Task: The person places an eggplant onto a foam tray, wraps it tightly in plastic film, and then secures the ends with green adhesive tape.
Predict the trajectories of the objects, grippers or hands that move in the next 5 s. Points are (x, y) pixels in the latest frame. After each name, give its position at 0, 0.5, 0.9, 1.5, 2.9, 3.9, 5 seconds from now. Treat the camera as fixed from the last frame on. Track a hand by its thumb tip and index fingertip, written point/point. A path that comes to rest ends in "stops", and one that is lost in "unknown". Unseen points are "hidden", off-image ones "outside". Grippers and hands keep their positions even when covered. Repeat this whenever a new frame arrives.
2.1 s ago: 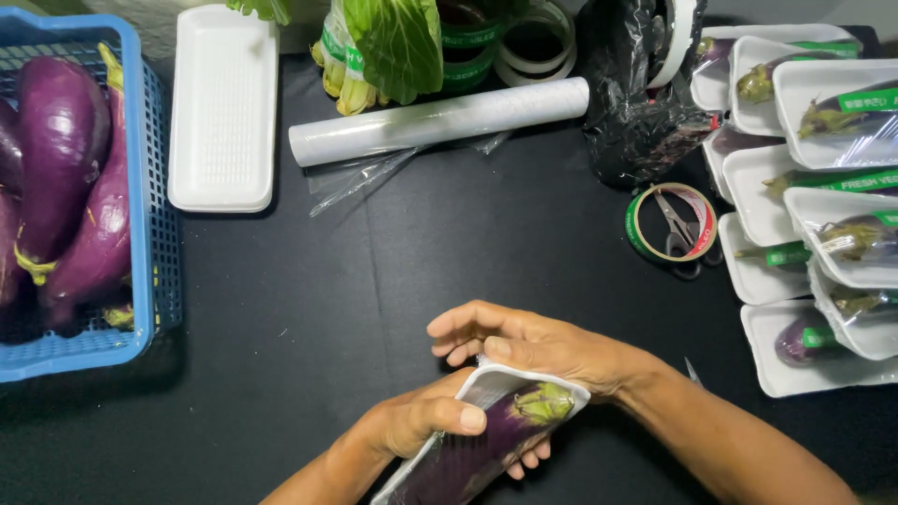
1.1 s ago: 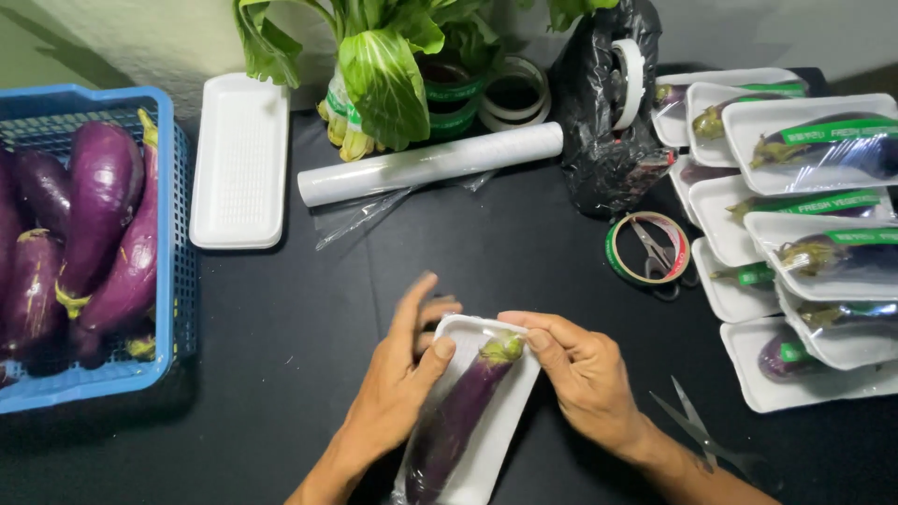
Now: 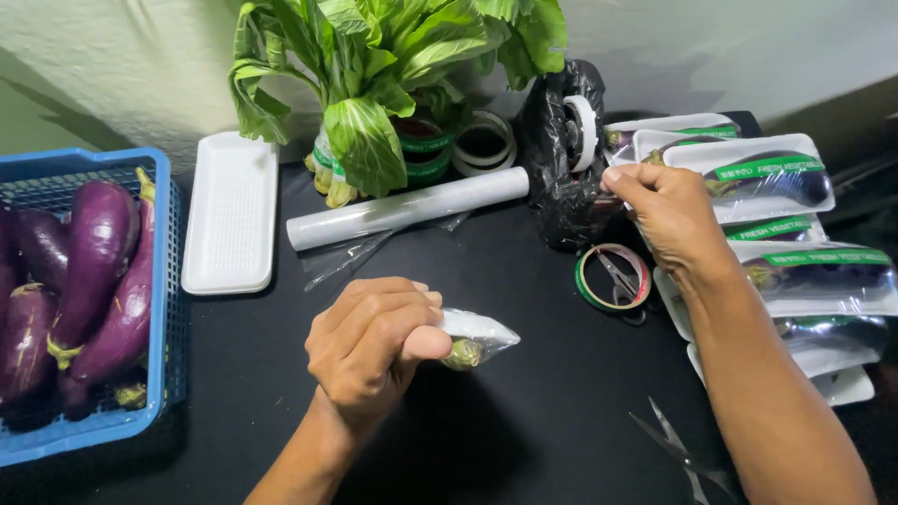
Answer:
film-wrapped eggplant on a white foam tray: (452, 339) (460, 347) (474, 352) (486, 382) (474, 364) (414, 314) (417, 405)
left hand: (446, 345)/(433, 321) (512, 408)/(452, 325) (522, 396)/(464, 327) (535, 432)/(480, 362) (522, 391)/(468, 334) (381, 302)/(344, 258) (384, 368)/(483, 371)
right hand: (607, 177)/(603, 182) (610, 207)/(614, 215) (561, 315)/(554, 323) (481, 371)/(507, 346) (611, 207)/(620, 219) (503, 283)/(471, 291) (459, 340)/(435, 290)

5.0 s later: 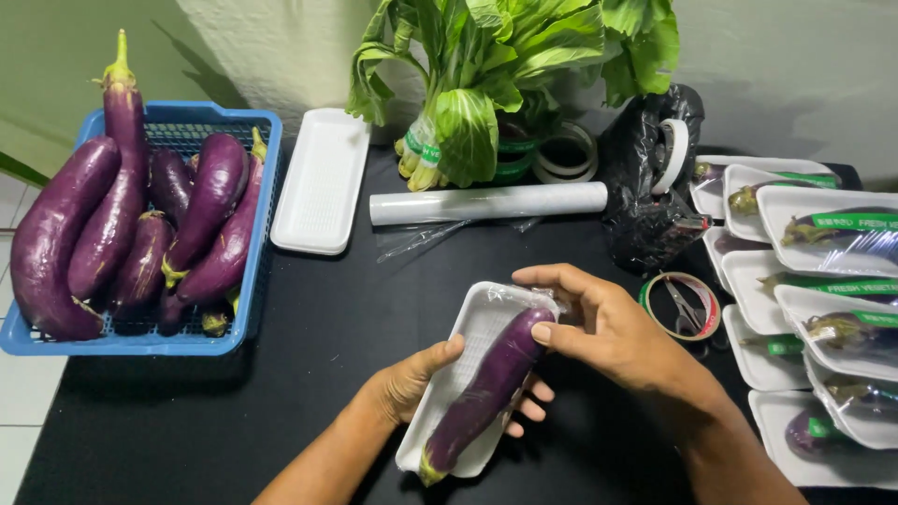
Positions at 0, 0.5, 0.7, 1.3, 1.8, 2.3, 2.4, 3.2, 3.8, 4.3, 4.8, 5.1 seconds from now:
film-wrapped eggplant on a white foam tray: (480, 384) (495, 403) (500, 410) (500, 409) (496, 419) (496, 420) (500, 418) (495, 417) (488, 422) (491, 429) (516, 430) (515, 430)
left hand: (458, 342)/(544, 367) (473, 376)/(554, 399) (476, 388)/(551, 421) (482, 384)/(549, 415) (472, 368)/(556, 415) (469, 361)/(557, 435) (470, 360)/(565, 428) (452, 352)/(564, 429) (445, 355)/(572, 427) (464, 379)/(556, 446) (513, 359)/(530, 351) (510, 343)/(512, 362)
right hand: (532, 330)/(512, 281) (551, 278)/(548, 300) (544, 303)/(544, 303) (537, 331)/(538, 340) (563, 356)/(559, 359) (563, 368)/(583, 370) (569, 354)/(582, 369) (611, 396)/(588, 361) (631, 321)/(602, 319) (565, 362)/(574, 375) (558, 356)/(550, 360) (632, 337)/(604, 319)

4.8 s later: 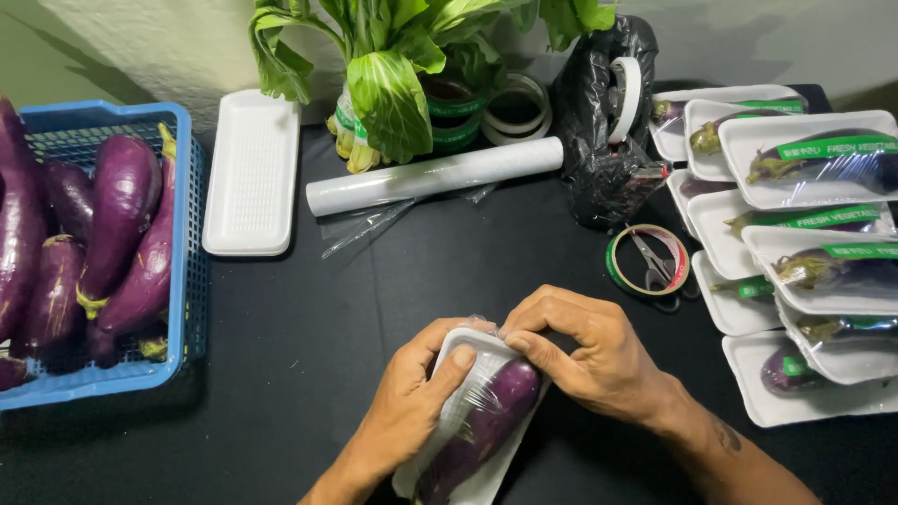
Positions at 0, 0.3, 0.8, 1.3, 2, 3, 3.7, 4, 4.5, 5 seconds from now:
film-wrapped eggplant on a white foam tray: (480, 421) (480, 419) (499, 404) (483, 360) (496, 381) (511, 335) (516, 306) (501, 305) (482, 307) (490, 312)
left hand: (471, 345)/(493, 331) (467, 329)/(472, 347) (468, 355)/(476, 364) (518, 382)/(499, 391) (497, 386)/(499, 359) (501, 348)/(493, 318) (511, 312)/(513, 284) (502, 283)/(498, 282) (509, 285)/(497, 285) (516, 287)/(500, 284)
right hand: (513, 340)/(509, 342) (589, 311)/(562, 292) (531, 360)/(515, 360) (567, 361)/(549, 360) (541, 395)/(550, 407) (563, 359)/(530, 315) (662, 142)/(648, 155) (665, 151)/(658, 152) (667, 185)/(669, 193) (633, 244)/(632, 258)

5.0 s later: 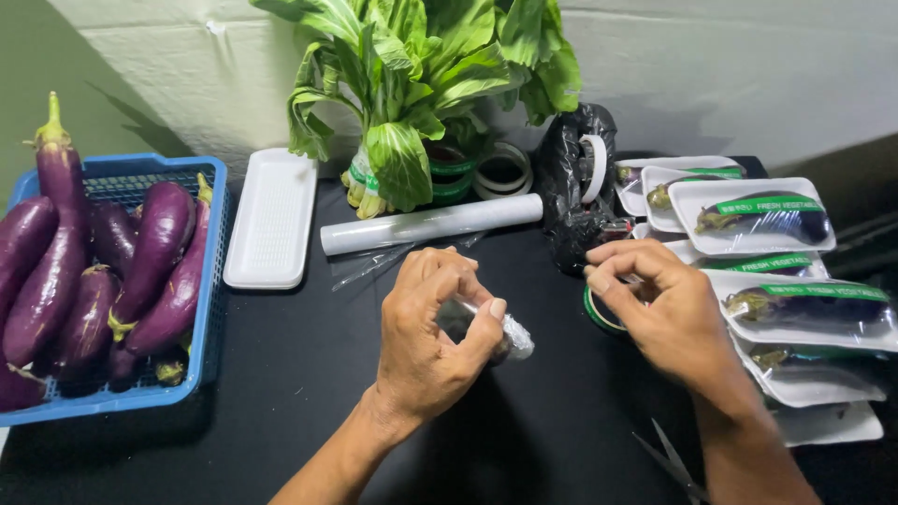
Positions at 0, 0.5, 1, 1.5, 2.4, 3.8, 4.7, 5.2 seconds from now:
film-wrapped eggplant on a white foam tray: (474, 325) (483, 342) (501, 342) (509, 348) (496, 351) (470, 341) (475, 345) (470, 357)
left hand: (494, 304)/(482, 302) (500, 320)/(487, 329) (508, 310)/(498, 325) (502, 301)/(497, 325) (494, 298)/(495, 335) (462, 274)/(470, 321) (408, 327)/(441, 316) (402, 348)/(411, 337)
right hand: (595, 276)/(596, 288) (507, 338)/(535, 349) (515, 347)/(540, 360) (524, 340)/(545, 360) (523, 329)/(534, 348) (496, 360)/(473, 294) (532, 298)/(539, 262) (628, 190)/(626, 208)

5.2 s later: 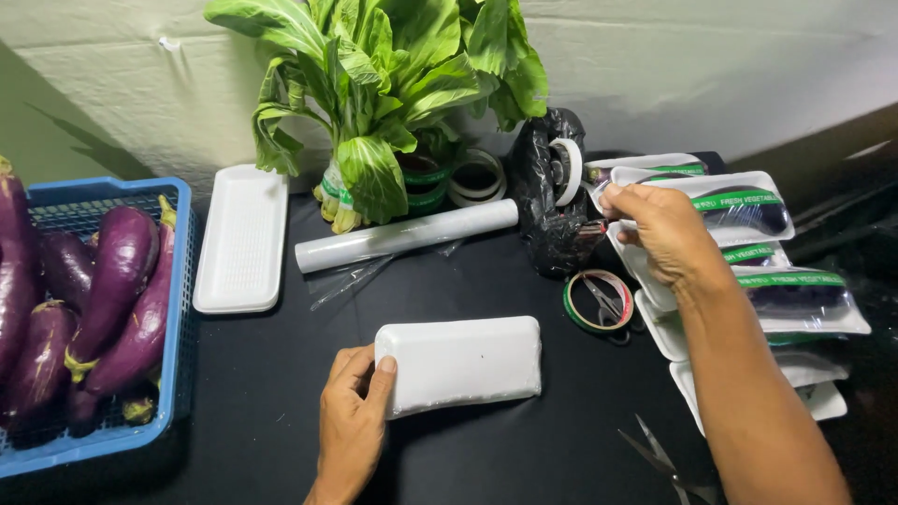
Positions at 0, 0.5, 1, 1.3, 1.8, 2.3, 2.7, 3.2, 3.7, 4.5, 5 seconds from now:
film-wrapped eggplant on a white foam tray: (459, 365) (465, 368) (474, 366) (482, 381) (510, 377) (519, 370) (517, 371) (525, 373) (520, 377) (453, 427) (442, 428)
left hand: (389, 359)/(397, 347) (399, 366)/(404, 362) (452, 414)/(411, 340) (453, 408)/(414, 350) (470, 419)/(444, 371) (484, 414)/(427, 342) (435, 364)/(446, 339) (460, 359)/(467, 348) (460, 362)/(467, 352) (389, 398)/(395, 415) (386, 418)/(367, 373)
right hand: (605, 191)/(604, 209) (594, 235)/(596, 241) (572, 275)/(573, 280) (421, 379)/(447, 379) (446, 379)/(455, 327) (480, 352)/(483, 360) (444, 363)/(463, 375) (474, 362)/(492, 369) (501, 366)/(542, 365) (494, 322)/(480, 346) outside/(503, 405)

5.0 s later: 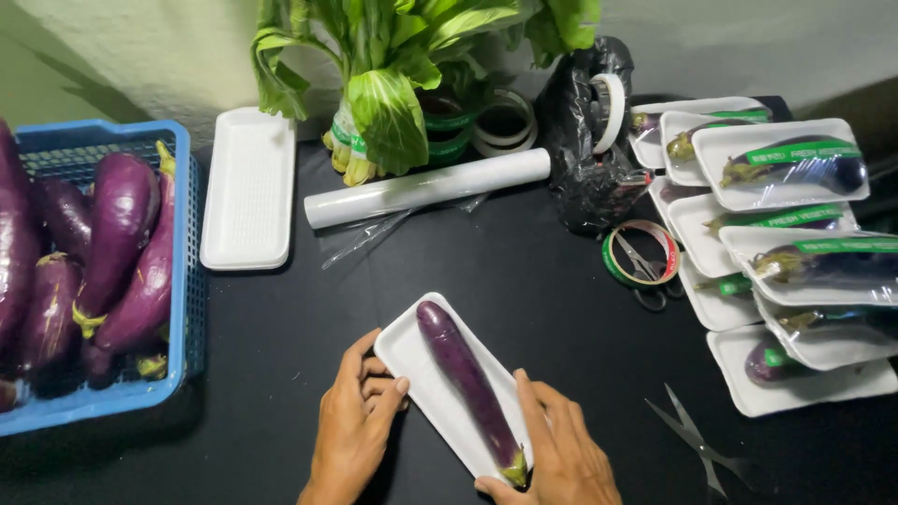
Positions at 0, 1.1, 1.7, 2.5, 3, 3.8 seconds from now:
film-wrapped eggplant on a white foam tray: (460, 393) (456, 324) (447, 312) stops
roll of green printed tape with a red and white core: (640, 254) (560, 282) (478, 275) (496, 298) (462, 267) (455, 262)
left hand: (403, 381)/(383, 334) (522, 386)/(488, 257) (497, 325)/(482, 212) (507, 368)/(513, 213) (501, 322)/(446, 201) (502, 306)/(433, 194)
right hand: (480, 489)/(524, 372) (590, 311)/(580, 307) (505, 318)/(493, 309) (546, 251)/(525, 284) (502, 307)/(514, 287) (499, 299)/(509, 277)

